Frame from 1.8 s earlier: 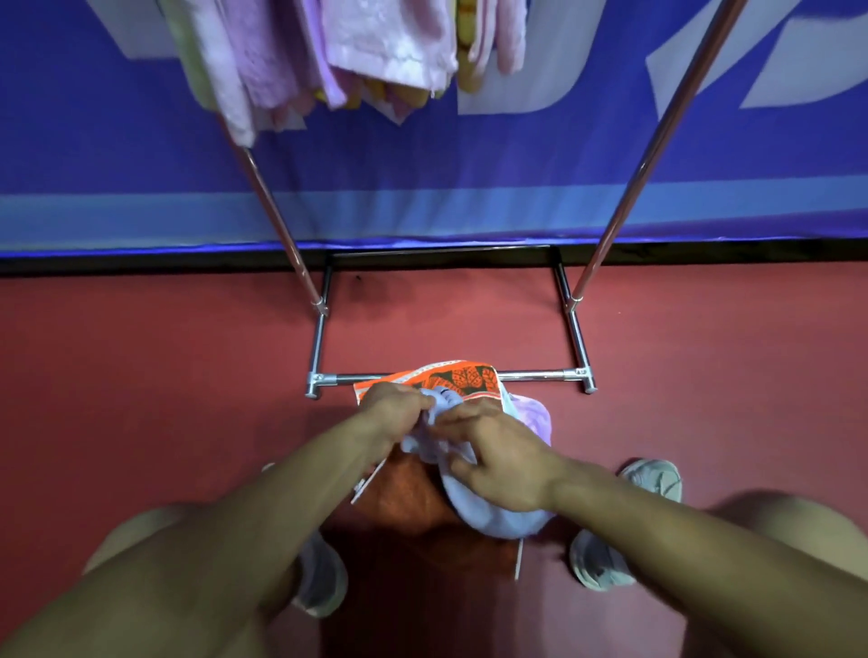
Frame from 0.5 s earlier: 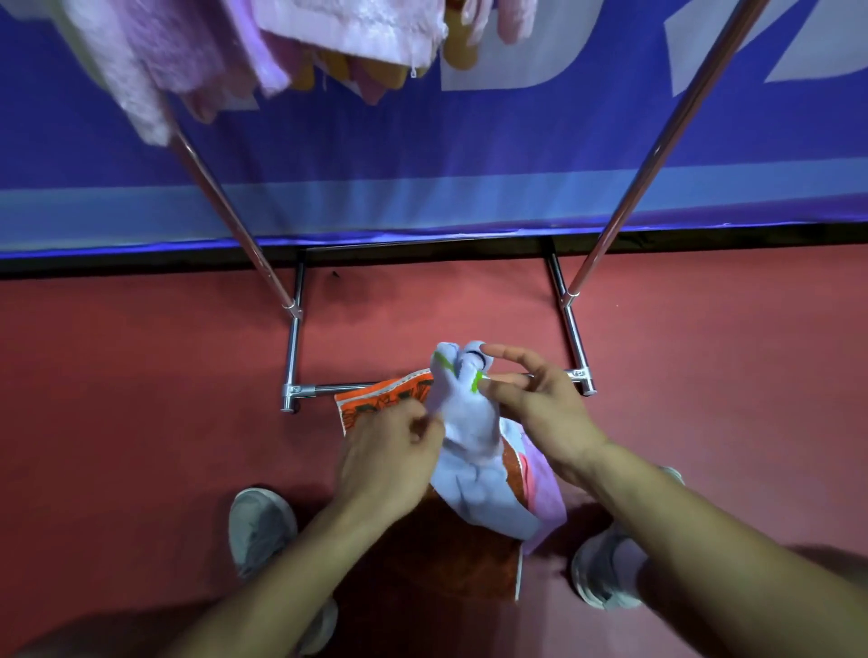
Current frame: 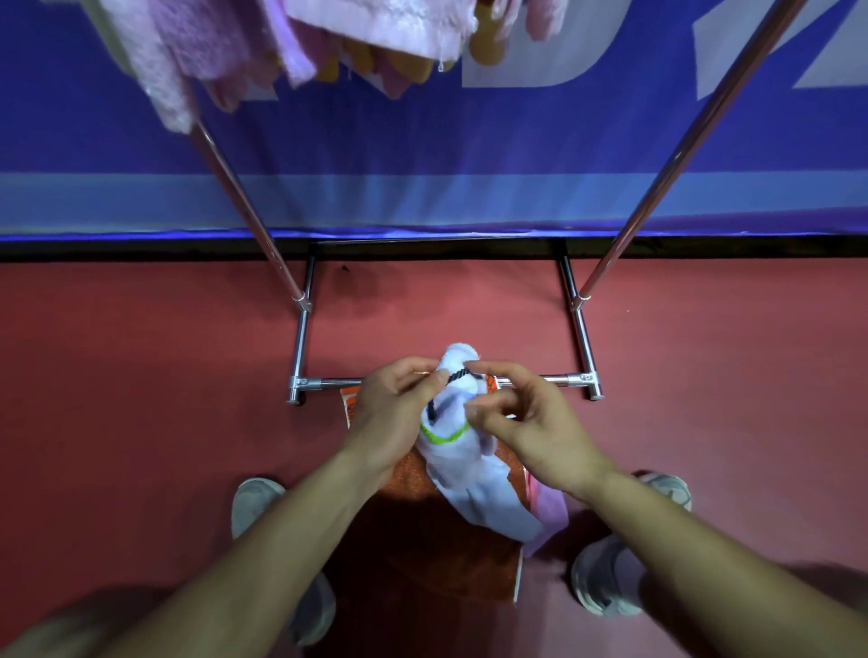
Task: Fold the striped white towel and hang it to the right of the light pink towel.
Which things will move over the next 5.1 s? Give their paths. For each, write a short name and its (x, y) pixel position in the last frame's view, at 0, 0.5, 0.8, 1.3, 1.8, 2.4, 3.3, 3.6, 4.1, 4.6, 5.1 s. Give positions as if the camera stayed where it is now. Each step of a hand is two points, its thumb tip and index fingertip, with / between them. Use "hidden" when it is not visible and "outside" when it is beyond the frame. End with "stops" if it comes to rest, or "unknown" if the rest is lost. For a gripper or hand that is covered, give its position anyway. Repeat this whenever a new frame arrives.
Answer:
striped white towel: (461, 454) (466, 458) (475, 450) (467, 452) (466, 454) (444, 436) (461, 436) (456, 433) (449, 454) (456, 444) (463, 448)
left hand: (445, 375)/(450, 372) (453, 373)/(463, 370) (463, 413)/(459, 412) (459, 380)/(461, 377) (454, 400)/(455, 391) (393, 364)/(374, 366) (450, 362)/(445, 370) (404, 356)/(408, 359) (412, 370)/(412, 361) (393, 386)/(428, 305) (423, 399)/(452, 350)
right hand: (477, 411)/(469, 370) (485, 387)/(476, 388) (494, 382)/(488, 383) (489, 400)/(498, 392) (494, 380)/(491, 380) (516, 389)/(531, 388) (462, 379)/(469, 399) (482, 346)/(492, 370) (433, 421)/(453, 411) (463, 406)/(446, 401) (493, 407)/(472, 405)

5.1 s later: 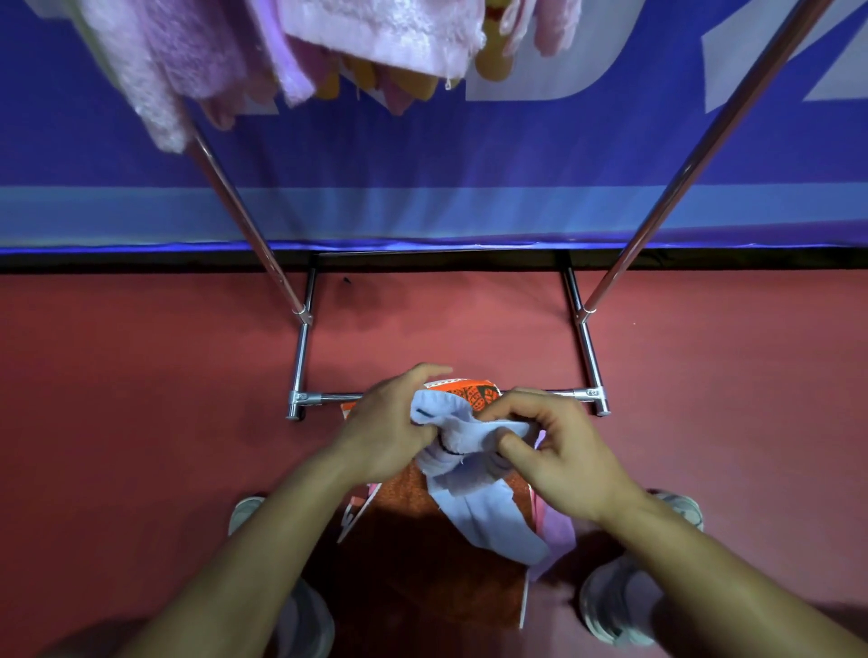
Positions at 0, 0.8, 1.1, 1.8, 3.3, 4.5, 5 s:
striped white towel: (468, 478) (469, 462) (479, 469) hidden hidden (683, 265) hidden
left hand: (426, 424)/(456, 372) (437, 371)/(430, 379) (442, 376)/(436, 385) unknown
right hand: (500, 436)/(478, 433) (531, 401)/(522, 399) (568, 396)/(565, 398) unknown

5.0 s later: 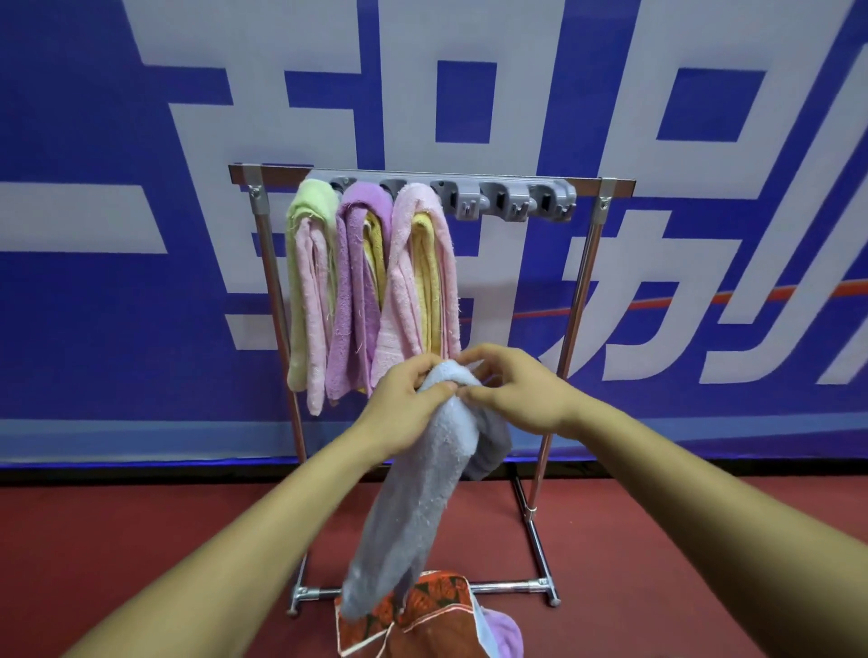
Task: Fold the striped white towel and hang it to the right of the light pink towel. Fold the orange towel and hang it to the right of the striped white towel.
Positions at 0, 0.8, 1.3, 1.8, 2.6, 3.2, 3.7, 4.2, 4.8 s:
striped white towel: (431, 454) (443, 453) (430, 470) (473, 434) (459, 274) (463, 311) stops
left hand: (457, 385)/(458, 380) (416, 388)/(422, 395) (446, 378)/(445, 387) (474, 361)/(479, 368) (464, 167)/(473, 176) (458, 190)/(458, 193) (462, 216)/(460, 210) (453, 333)/(453, 320) (404, 540)/(407, 535)
right hand: (461, 392)/(452, 369) (516, 405)/(524, 416) (464, 383)/(461, 388) (513, 338)/(508, 349) (524, 166)/(523, 158) (495, 213)/(491, 216) (485, 223)/(484, 200) (476, 328)/(470, 305) (446, 543)/(441, 523)

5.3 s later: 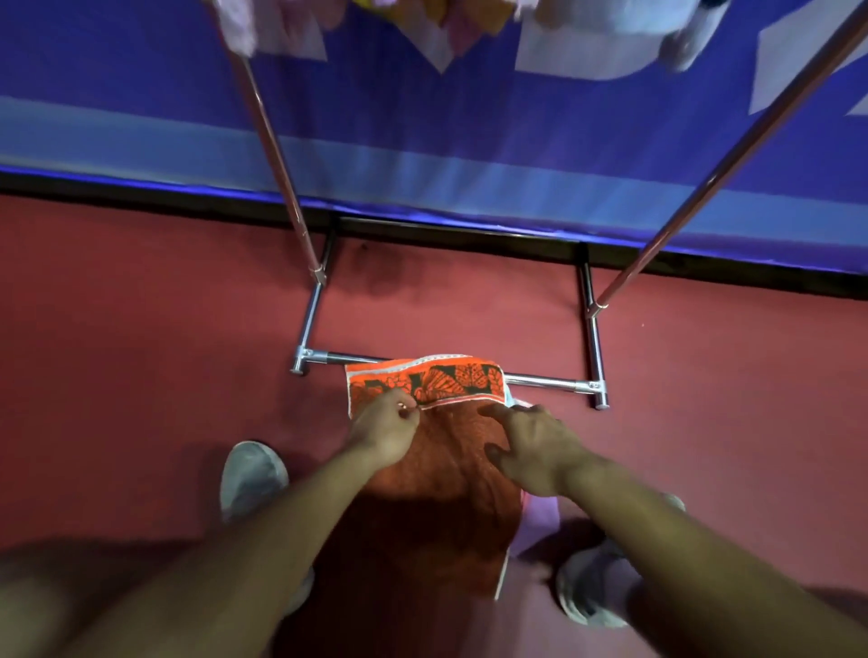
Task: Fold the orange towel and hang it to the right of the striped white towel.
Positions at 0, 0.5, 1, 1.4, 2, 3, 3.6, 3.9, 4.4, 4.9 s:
orange patterned towel: (437, 475) (437, 449) (425, 451) (440, 460) (439, 461) (524, 401) (523, 350) (516, 388) (536, 385) (530, 373)
left hand: (415, 413)/(418, 409) (429, 438)/(431, 432) (406, 410)/(408, 404) (424, 419)/(426, 414) (420, 425)/(422, 419) (481, 390)/(522, 364) (446, 349)/(464, 324) (477, 341)/(494, 320) (476, 359)/(465, 349) (442, 356)/(426, 354)
right hand: (486, 448)/(479, 404) (464, 469)/(465, 441) (462, 465)/(464, 455) (451, 459)/(449, 445) (456, 454)/(451, 453) (502, 343)/(486, 384) (506, 342)/(499, 347) (487, 387)/(489, 377) (485, 356)/(481, 355) (519, 343)/(541, 344)

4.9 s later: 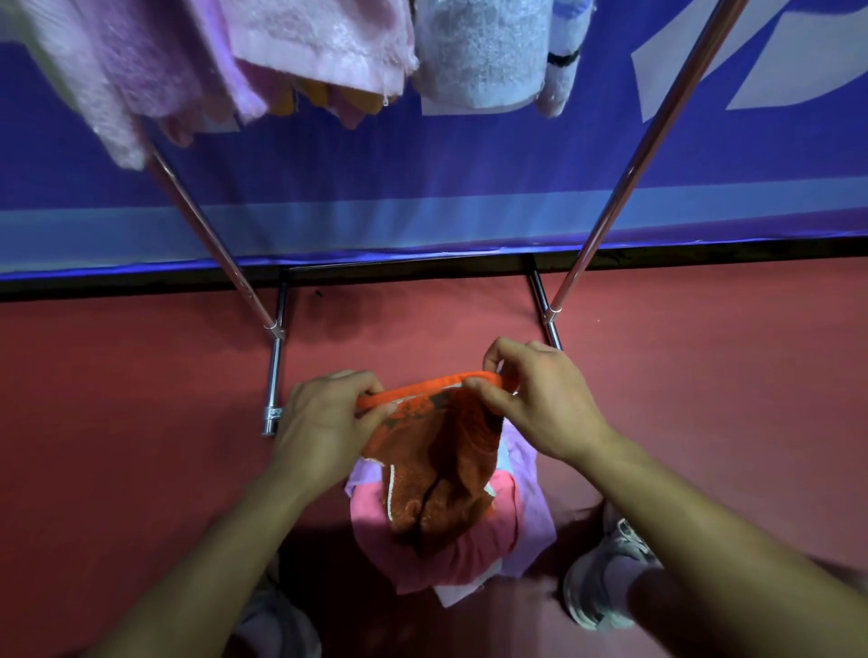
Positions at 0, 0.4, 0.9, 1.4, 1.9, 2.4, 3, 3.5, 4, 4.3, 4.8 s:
orange patterned towel: (437, 459) (430, 458) (445, 455) (453, 451) (442, 446) (431, 452) (436, 444) (475, 455) hidden hidden hidden
left hand: (397, 405)/(381, 406) (339, 380)/(326, 393) (438, 406)/(423, 420) (452, 429)/(461, 418) (396, 412)/(418, 380) (412, 382)/(401, 371) (393, 359)/(386, 351) unknown
right hand: (467, 381)/(488, 377) (488, 397)/(501, 391) (462, 378)/(472, 391) (445, 386)/(451, 375) (460, 400)/(442, 379) (467, 421)/(454, 393) (514, 368)/(520, 377) outside unknown

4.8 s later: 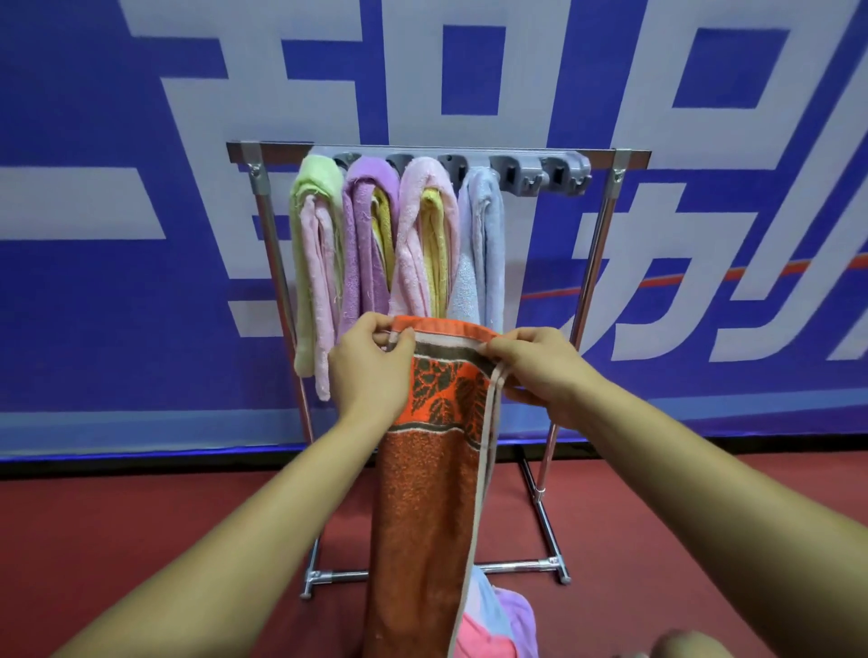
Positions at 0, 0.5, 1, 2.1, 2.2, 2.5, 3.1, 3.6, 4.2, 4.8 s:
orange patterned towel: (427, 482) (450, 487) (445, 460) (479, 492) (484, 489) (508, 430) (538, 386) (507, 290) (469, 265) (502, 273)
left hand: (406, 326)/(401, 333) (471, 363)/(481, 341) (452, 401)/(434, 355) (492, 429)/(480, 421) (495, 451)/(482, 445) (483, 445)/(492, 433) (520, 375)/(526, 363) (495, 233)/(500, 232) (459, 157)/(465, 148) (485, 196)/(478, 162)
right hand: (483, 348)/(492, 355) (467, 324)/(467, 344) (497, 301)/(492, 328) (504, 410)/(497, 408) (504, 394)/(493, 396) (558, 358)/(552, 365) (559, 340)/(547, 341) (550, 184)/(545, 170) (510, 180)/(506, 188) (505, 164)/(495, 160)

